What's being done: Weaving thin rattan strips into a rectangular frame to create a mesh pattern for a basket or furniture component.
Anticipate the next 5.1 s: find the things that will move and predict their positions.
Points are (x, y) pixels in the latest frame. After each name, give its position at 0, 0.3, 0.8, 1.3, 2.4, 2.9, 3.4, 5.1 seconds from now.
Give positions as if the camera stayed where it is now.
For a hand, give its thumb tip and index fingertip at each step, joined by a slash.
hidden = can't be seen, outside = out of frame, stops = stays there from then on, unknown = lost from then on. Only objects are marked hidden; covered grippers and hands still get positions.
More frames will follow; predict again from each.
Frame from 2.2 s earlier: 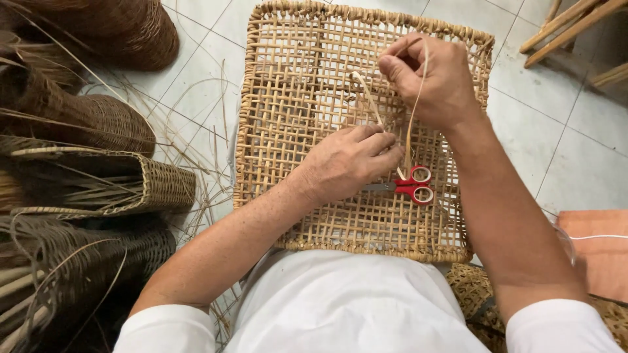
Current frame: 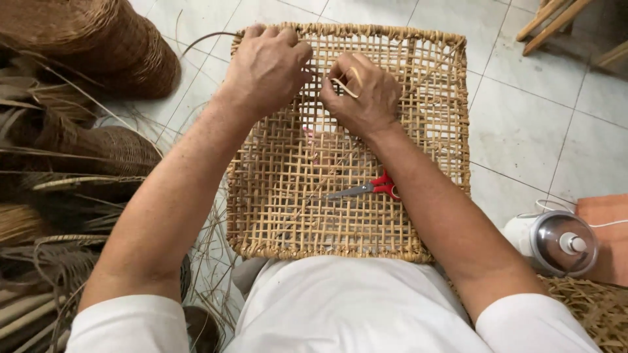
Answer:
thin rattan strip: (316, 75) (302, 50) (268, 17) (267, 27) (291, 42) (289, 32) (296, 37) (266, 45)
rectangular woven rattan frame: (348, 143) (346, 144) (341, 145) (345, 145) (340, 140) (342, 140) (344, 146) (344, 158)
left hand: (303, 63)/(298, 54) (290, 23)/(284, 28) unknown
right hand: (332, 72)/(340, 83) (334, 75)/(338, 81) (330, 78)/(336, 79) (332, 80)/(335, 89) (334, 75)/(329, 75) (328, 69)/(333, 74) (336, 79)/(336, 81) (333, 106)/(329, 99)

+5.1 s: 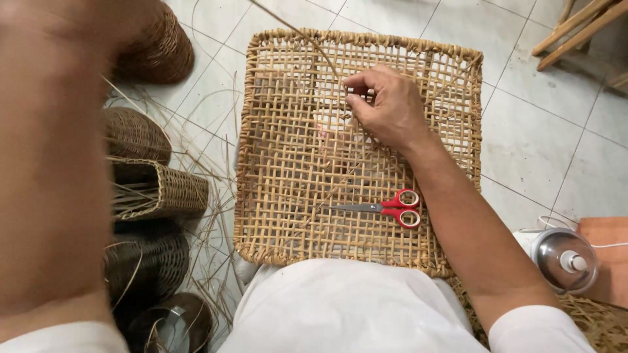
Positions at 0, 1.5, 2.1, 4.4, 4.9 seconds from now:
thin rattan strip: (292, 28) (312, 50) (322, 34) (351, 47) (374, 54)
left hand: (235, 15)/(231, 8) (309, 42)/(292, 50) (322, 23)/(305, 31) (189, 12)/(184, 3) unknown
right hand: (351, 97)/(348, 90) (351, 95)/(347, 95) (351, 96)/(345, 98) (354, 10)/(349, 6) outside

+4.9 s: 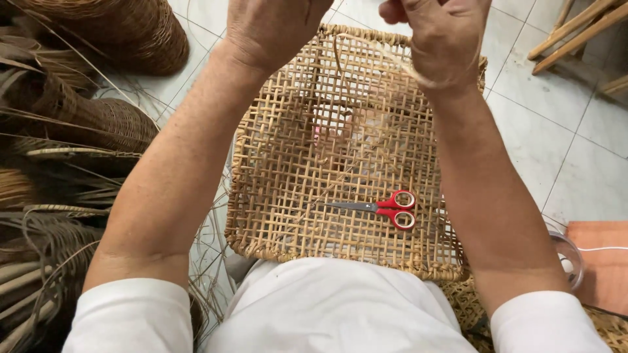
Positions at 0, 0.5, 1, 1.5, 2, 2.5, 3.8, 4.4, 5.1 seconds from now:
thin rattan strip: (388, 55) (403, 111) (426, 197) (457, 146) (442, 161) (437, 147) (426, 180) (442, 172) (376, 150)
rectangular woven rattan frame: (355, 152) (355, 152) (355, 152) (367, 157) (366, 159) (362, 159) (362, 162) (359, 163) (362, 158)
right hand: outside outside/(380, 29) (406, 76)/(403, 80) (396, 92)/(393, 82) (400, 87)/(388, 80) (404, 82)/(396, 89) (384, 123)/(375, 116) (402, 91)/(389, 91) (375, 72)/(369, 81)

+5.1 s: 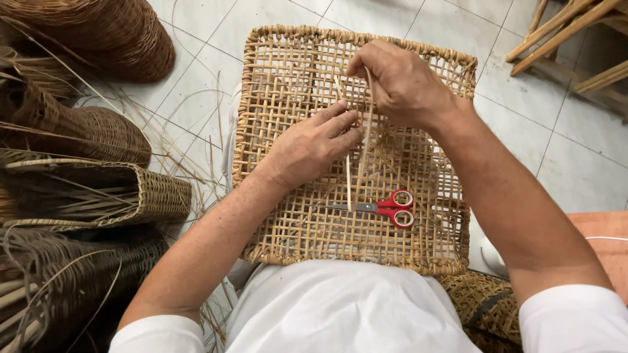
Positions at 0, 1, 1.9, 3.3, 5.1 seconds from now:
thin rattan strip: (366, 142) (373, 144) (384, 145) (382, 147) (312, 59)
left hand: (343, 141)/(360, 126) (344, 144)/(358, 127) (343, 146)/(358, 129) (336, 135)/(360, 116) (315, 53)/(309, 23)
right hand: (362, 65)/(357, 74) (355, 73)/(352, 75) (364, 76)/(356, 79) (354, 87)/(350, 91) (332, 71)/(340, 76)

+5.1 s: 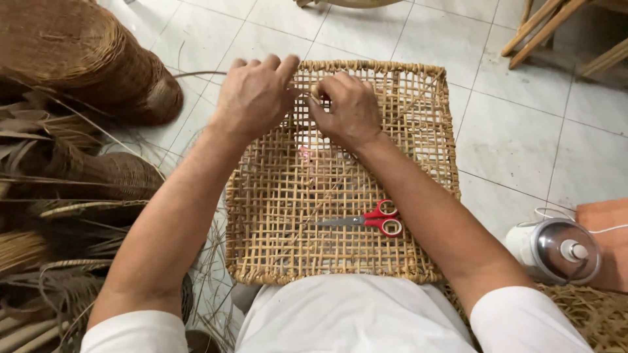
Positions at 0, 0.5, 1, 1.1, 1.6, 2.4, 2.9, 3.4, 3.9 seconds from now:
thin rattan strip: (294, 90) (264, 55) (235, 74) (256, 76) (287, 84) (283, 72) (284, 78) (284, 72) (283, 66)
left hand: (296, 85)/(288, 60) (252, 32)/(238, 34) unknown
right hand: (315, 98)/(322, 101) (321, 98)/(325, 102) (323, 99)/(323, 96) (328, 90)/(321, 90) (327, 88)/(317, 92) (327, 90)/(324, 92) (322, 88)/(329, 95) (327, 84)/(327, 92) (332, 85)/(326, 90)

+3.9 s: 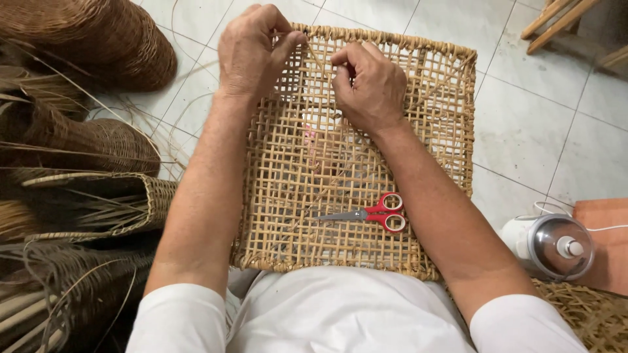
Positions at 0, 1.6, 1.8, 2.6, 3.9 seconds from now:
thin rattan strip: (294, 37) (351, 32) (360, 27) (357, 39) (364, 34)
right hand: (346, 63)/(339, 67) (336, 44)/(338, 63) (349, 59)/(356, 78) (341, 48)/(337, 58) (348, 44)/(345, 52)

